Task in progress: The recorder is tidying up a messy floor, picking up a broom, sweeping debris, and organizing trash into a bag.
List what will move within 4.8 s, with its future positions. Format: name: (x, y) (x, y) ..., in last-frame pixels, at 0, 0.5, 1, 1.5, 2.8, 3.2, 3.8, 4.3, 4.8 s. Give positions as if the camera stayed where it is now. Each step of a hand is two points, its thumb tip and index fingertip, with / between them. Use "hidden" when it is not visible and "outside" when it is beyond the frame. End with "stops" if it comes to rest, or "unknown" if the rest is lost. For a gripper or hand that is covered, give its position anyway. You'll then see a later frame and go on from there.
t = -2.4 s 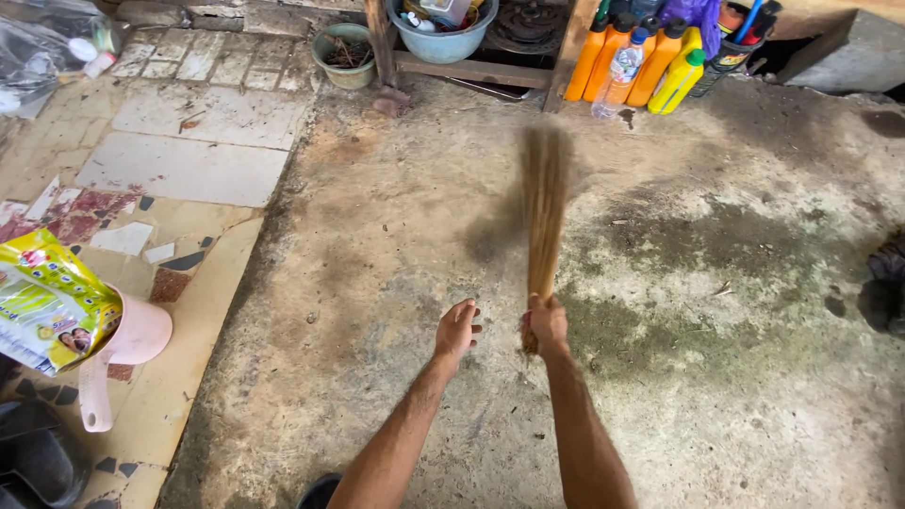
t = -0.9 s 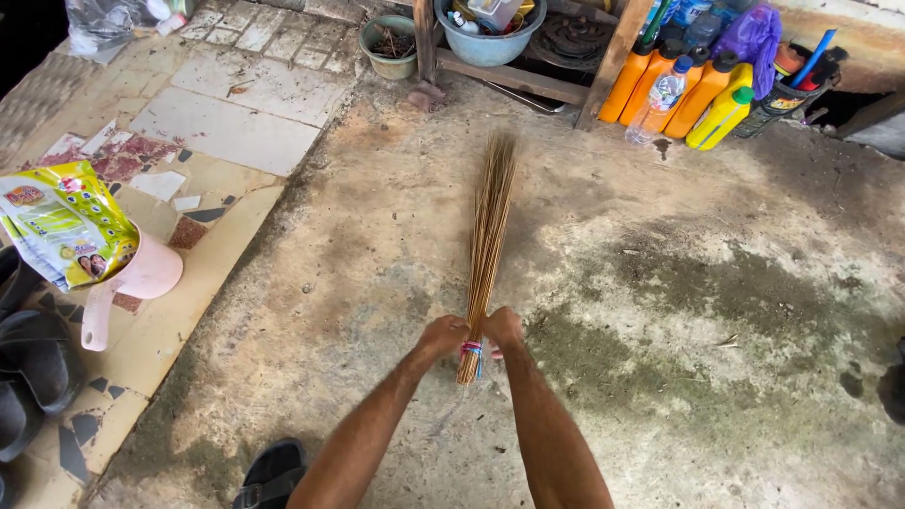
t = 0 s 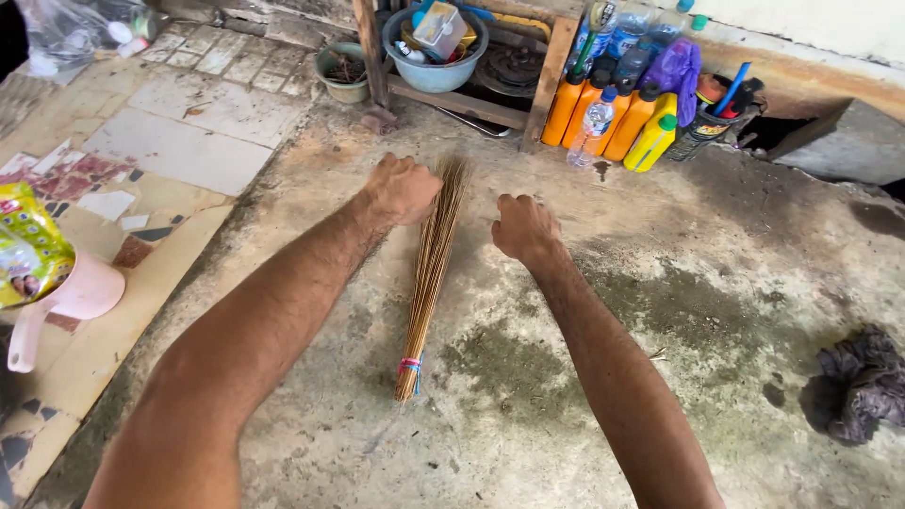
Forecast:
small pinkish-brown rag: (378, 120) (378, 120) (378, 120) (378, 120) outside outside outside outside outside
left hand: (424, 210)/(418, 198) (423, 190)/(415, 174) (399, 195)/(396, 185) (403, 197)/(411, 190) (443, 28)/(446, 3) outside outside (481, 45)/(478, 39) (487, 181)/(482, 174)
right hand: (499, 226)/(507, 214) (474, 188)/(484, 159) (440, 202)/(443, 180) (430, 214)/(432, 198) (457, 29)/(459, 4) outside (498, 7)/outside (500, 75)/(508, 40) (492, 229)/(506, 196)

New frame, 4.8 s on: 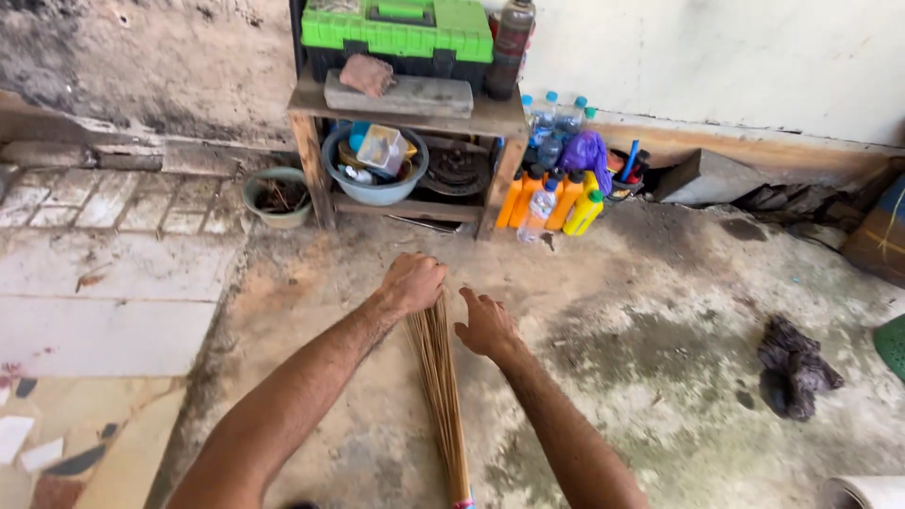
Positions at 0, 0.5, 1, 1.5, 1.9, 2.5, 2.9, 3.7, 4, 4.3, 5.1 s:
stick broom: (444, 396) (444, 396) (445, 393) (454, 385) (351, 369) (268, 367) (401, 348) (230, 348) (304, 348) (316, 347) (228, 343)
left hand: (443, 284)/(435, 277) (385, 325)/(381, 324) (374, 397)/(368, 392) (315, 422)/(314, 414) (261, 431)/(257, 436) (230, 421)/(222, 420) (296, 401)/(286, 403) (266, 392)/(259, 396) (251, 391)/(247, 394) (264, 390)/(259, 389) (224, 371)/(226, 375)
right hand: (461, 331)/(465, 293) (444, 371)/(456, 347) (436, 466)/(463, 427) (447, 444)/(471, 412) (350, 420)/(365, 400) (284, 409)/(293, 374) (402, 382)/(418, 361) (257, 385)/(258, 358) (305, 383)/(316, 364) (318, 390)/(333, 369) (218, 379)/(225, 368)

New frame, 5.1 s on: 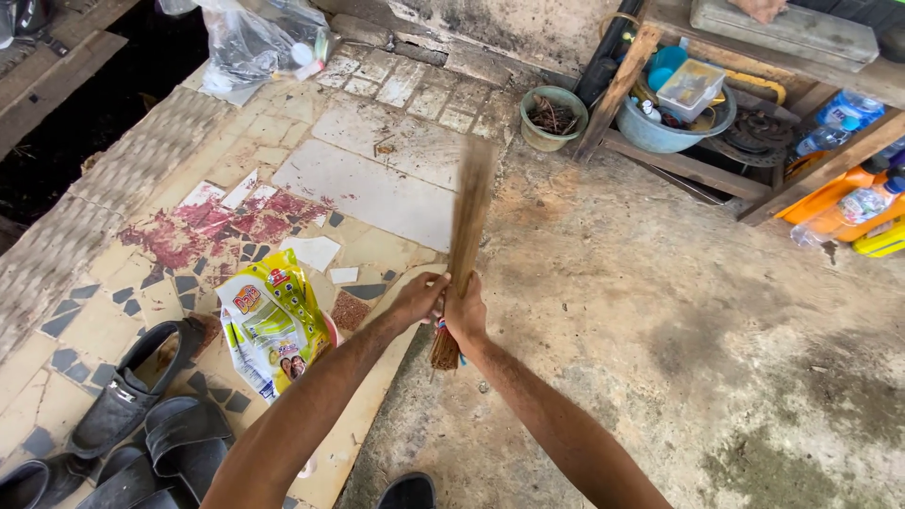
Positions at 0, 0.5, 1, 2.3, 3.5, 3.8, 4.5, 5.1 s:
stick broom: (462, 254) (457, 269) (473, 257) (403, 269) (532, 299) (490, 281) (488, 265) (441, 292)
left hand: (445, 276)/(437, 278) (455, 302)/(455, 320) (464, 276)/(455, 285) (426, 299)/(402, 295) (528, 335)/(519, 326) (497, 321)/(482, 314) (481, 315)/(465, 283) (449, 330)/(435, 314)
right hand: (447, 284)/(450, 275) (454, 299)/(454, 296) (465, 290)/(475, 280) (415, 312)/(424, 276) (501, 326)/(522, 316) (469, 334)/(487, 304) (467, 315)/(481, 296) (438, 330)/(432, 331)

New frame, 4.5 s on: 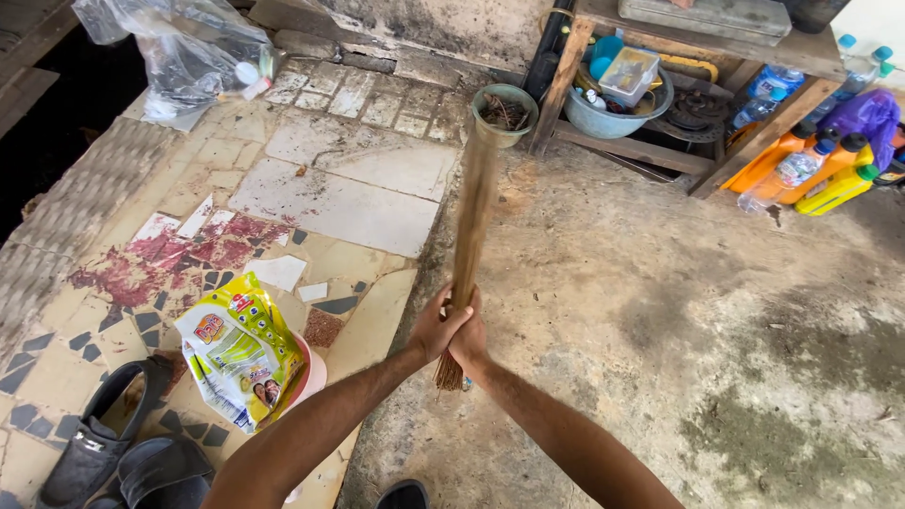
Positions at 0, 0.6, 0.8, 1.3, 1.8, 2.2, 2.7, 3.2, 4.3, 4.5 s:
stick broom: (467, 259) (424, 291) (384, 293) (477, 265) (468, 241) (439, 236) (468, 244) (392, 273) (393, 258) (417, 234)
left hand: (466, 306)/(446, 279) (436, 325)/(420, 313) (418, 318)/(387, 302) (469, 289)/(456, 275) (485, 269)/(466, 265) (470, 266)/(445, 259) (464, 267)/(442, 257) (438, 306)/(407, 302) (433, 286)/(404, 284) (439, 262)/(412, 252)
right hand: (451, 309)/(463, 290) (425, 329)/(418, 331) (408, 338)/(409, 304) (465, 286)/(462, 288) (460, 267)/(459, 266) (444, 263)/(443, 249) (464, 264)/(452, 268) (408, 303)/(409, 280) (412, 295)/(407, 273) (428, 272)/(424, 250)

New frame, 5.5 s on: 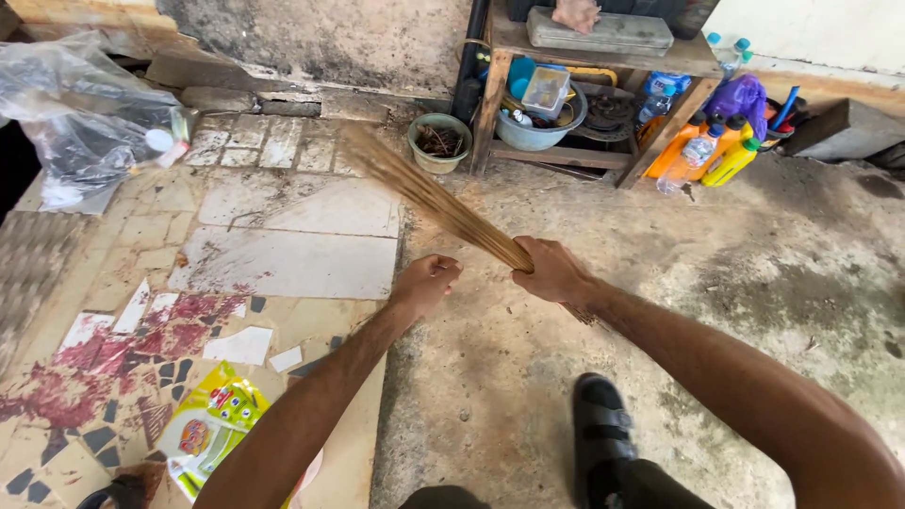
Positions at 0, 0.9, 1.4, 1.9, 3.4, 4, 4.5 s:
stick broom: (478, 230) (445, 246) (452, 241) (453, 243) (465, 275) (522, 279) (534, 276)
green pot of rusty scraps: (438, 143) (438, 143) (438, 143) (438, 143) (468, 214) (578, 241) (593, 246)
left hand: (460, 269)/(456, 271) (454, 243)/(438, 248) (457, 213)/(441, 218) (443, 207)/(431, 215) (432, 236)/(426, 243) (537, 251)/(529, 253) (547, 255)/(539, 253)
right hand: (513, 274)/(517, 250) (505, 257)/(487, 239) (514, 255)/(496, 236) (514, 252)/(496, 236) (532, 278)/(517, 262) (582, 301)/(568, 276) (590, 316)/(585, 290)

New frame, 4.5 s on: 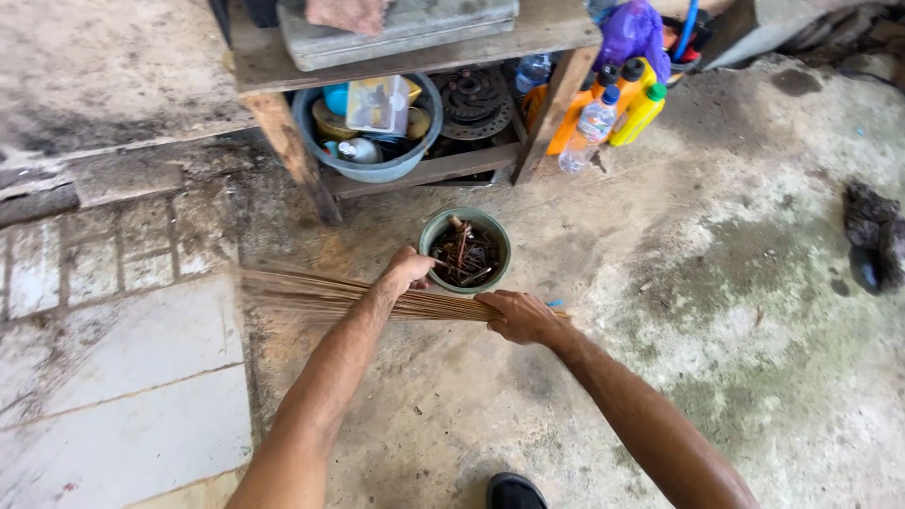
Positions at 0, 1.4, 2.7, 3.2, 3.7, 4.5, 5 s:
stick broom: (413, 303) (192, 380) (210, 328) (260, 293) (218, 328) (198, 307) (220, 292)
green pot of rusty scraps: (465, 250) (440, 249) stops
left hand: (428, 259)/(420, 257) (219, 373)/(232, 396) (220, 346)/(212, 358) (248, 315)/(243, 322) (225, 353)/(215, 363) (198, 319)/(190, 330) (218, 318)/(216, 330)
right hand: (487, 328)/(476, 297) (219, 415)/(223, 378) (226, 374)/(233, 342) (257, 341)/(264, 322) (223, 385)/(241, 347) (190, 353)/(195, 339) (227, 348)/(245, 314)

